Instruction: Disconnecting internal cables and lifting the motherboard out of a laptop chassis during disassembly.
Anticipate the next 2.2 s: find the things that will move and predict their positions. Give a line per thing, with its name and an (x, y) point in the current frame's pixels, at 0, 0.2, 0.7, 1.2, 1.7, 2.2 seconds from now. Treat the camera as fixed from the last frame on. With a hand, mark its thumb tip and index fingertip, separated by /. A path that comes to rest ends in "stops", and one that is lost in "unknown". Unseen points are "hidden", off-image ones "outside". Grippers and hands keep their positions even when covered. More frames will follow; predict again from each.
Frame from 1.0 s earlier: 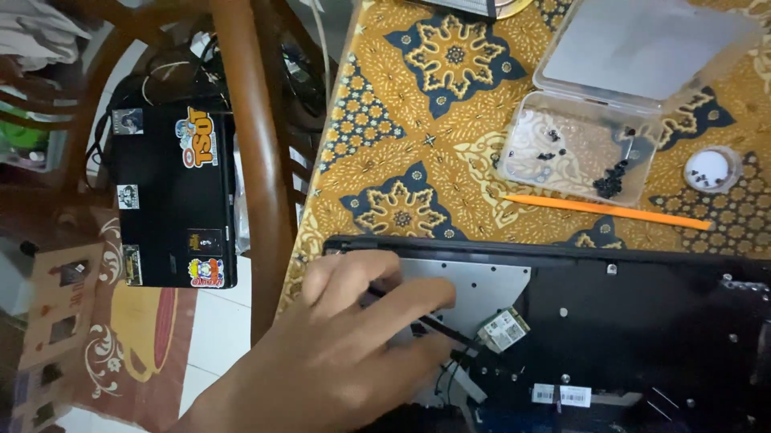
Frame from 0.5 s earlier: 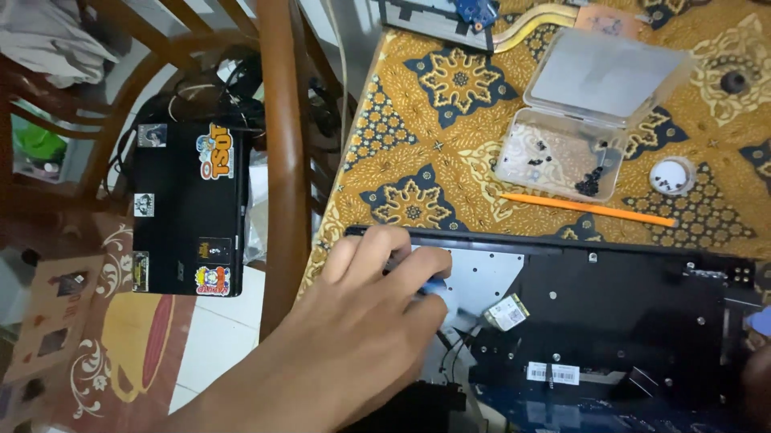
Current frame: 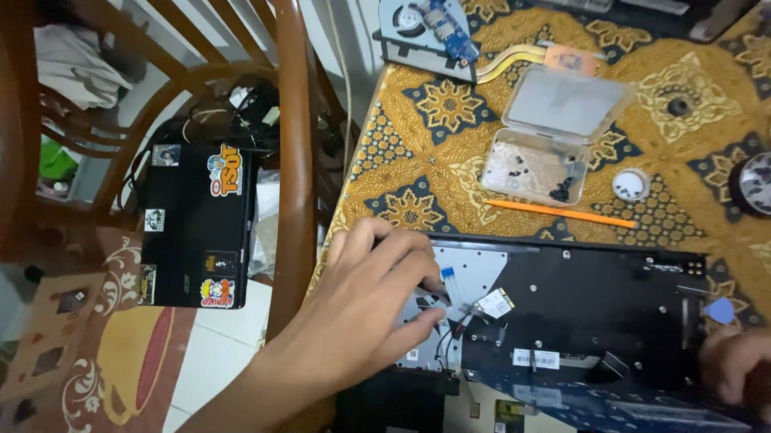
white ribbon cable with blue ends: (454, 292) (454, 292) (427, 294) (402, 281) (492, 55) (466, 4)
dark blue laptop motherboard: (593, 407) (585, 405) (587, 397) (585, 395) (570, 397) hidden
left hand: (444, 315)/(434, 287) (459, 316)/(447, 285) (431, 286)/(426, 271) (414, 258)/(414, 253) (480, 29)/(455, 28) outside
right hand: outside/(726, 392) outside/(745, 405) outside/(757, 410) outside/(757, 414) outside/(746, 405) outside/(744, 408)

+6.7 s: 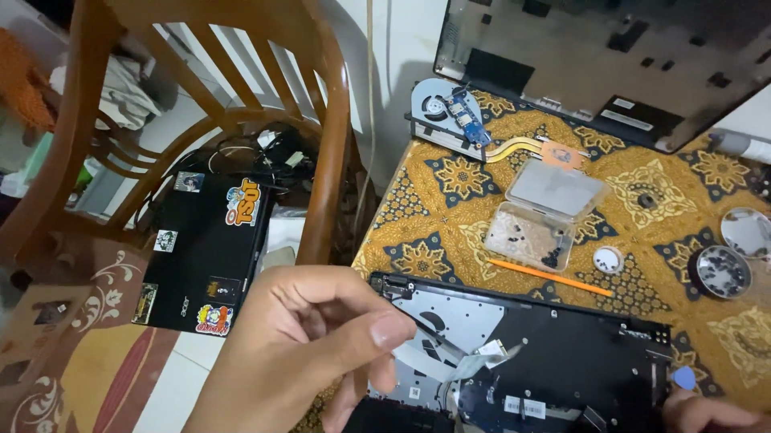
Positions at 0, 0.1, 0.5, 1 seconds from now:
white ribbon cable with blue ends: (452, 372) (461, 386) (447, 410) outside
left hand: (409, 315)/(410, 348) (404, 320)/(405, 353) (382, 335)/(382, 364) (333, 375)/(344, 396)

